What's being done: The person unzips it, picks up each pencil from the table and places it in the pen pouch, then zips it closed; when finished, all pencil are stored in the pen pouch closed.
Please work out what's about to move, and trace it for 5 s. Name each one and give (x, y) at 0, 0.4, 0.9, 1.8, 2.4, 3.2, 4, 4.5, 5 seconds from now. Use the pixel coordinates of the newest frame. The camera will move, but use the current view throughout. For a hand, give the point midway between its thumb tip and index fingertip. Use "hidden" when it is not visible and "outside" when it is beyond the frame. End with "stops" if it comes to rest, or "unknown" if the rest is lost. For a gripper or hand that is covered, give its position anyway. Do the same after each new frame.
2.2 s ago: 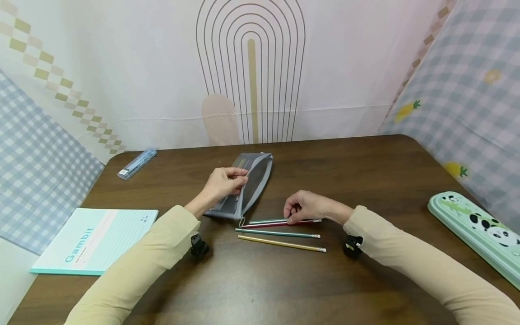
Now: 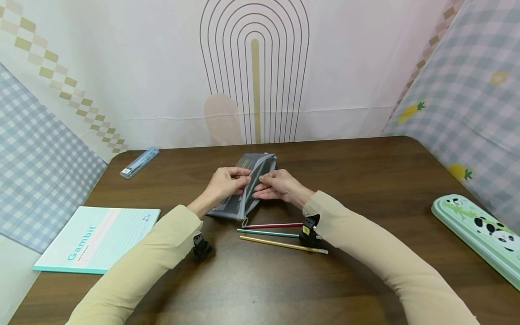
red pencil: (284, 225) (284, 225) (284, 225) (284, 226) (283, 202) (266, 187) hidden hidden hidden
right hand: (261, 180) (271, 190) (289, 219) (292, 225) (288, 206) (268, 186) (266, 189) (284, 219) (286, 232)

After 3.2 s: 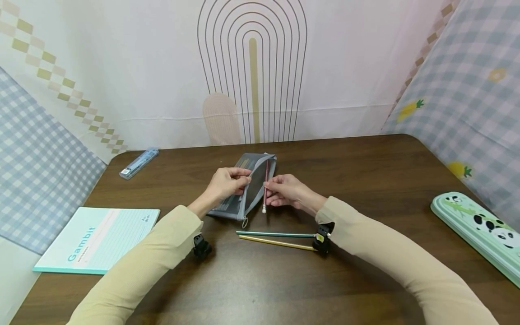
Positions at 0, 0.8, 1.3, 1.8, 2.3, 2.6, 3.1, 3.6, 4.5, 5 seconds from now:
teal pencil: (279, 235) (279, 235) (279, 235) (279, 235) (279, 236) (280, 236) (278, 208) (272, 194) hidden hidden
right hand: (267, 185) (265, 189) (283, 218) (285, 231) (287, 234) (286, 234) (282, 212) (271, 193) (271, 210) (280, 248)

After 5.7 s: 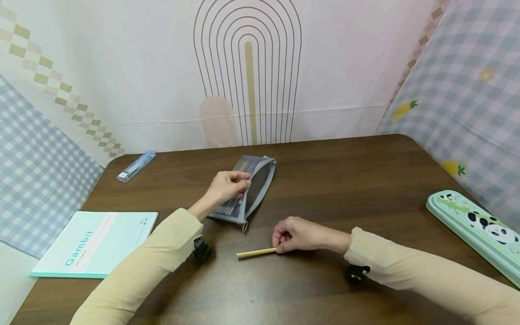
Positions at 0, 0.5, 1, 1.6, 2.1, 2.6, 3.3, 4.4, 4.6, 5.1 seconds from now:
gray mesh pen pouch: (246, 188) (246, 188) (247, 189) (247, 189) (248, 190) (255, 190) (268, 185) (280, 177) (282, 176) (284, 178)
yellow pencil: (279, 249) (281, 212) (263, 192) (255, 182) (254, 186) (258, 191) hidden hidden hidden hidden
left hand: (253, 181) (253, 180) (254, 181) (254, 181) (253, 181) (256, 183) (241, 194) (245, 186) stops
right hand: (279, 249) (277, 201) (264, 185) (264, 185) (288, 172) (291, 169) (306, 172) (285, 192) (264, 203) (256, 203)

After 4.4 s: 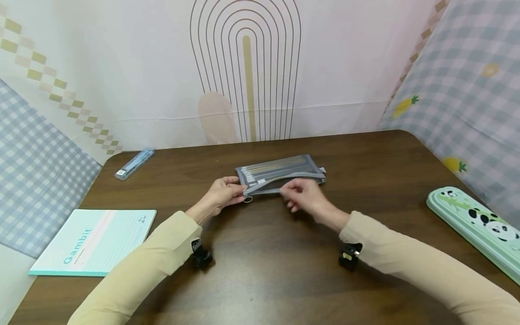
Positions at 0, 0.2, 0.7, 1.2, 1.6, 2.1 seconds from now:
right hand: (284, 190) (263, 201) (255, 201) (283, 189) (321, 181) (331, 185)

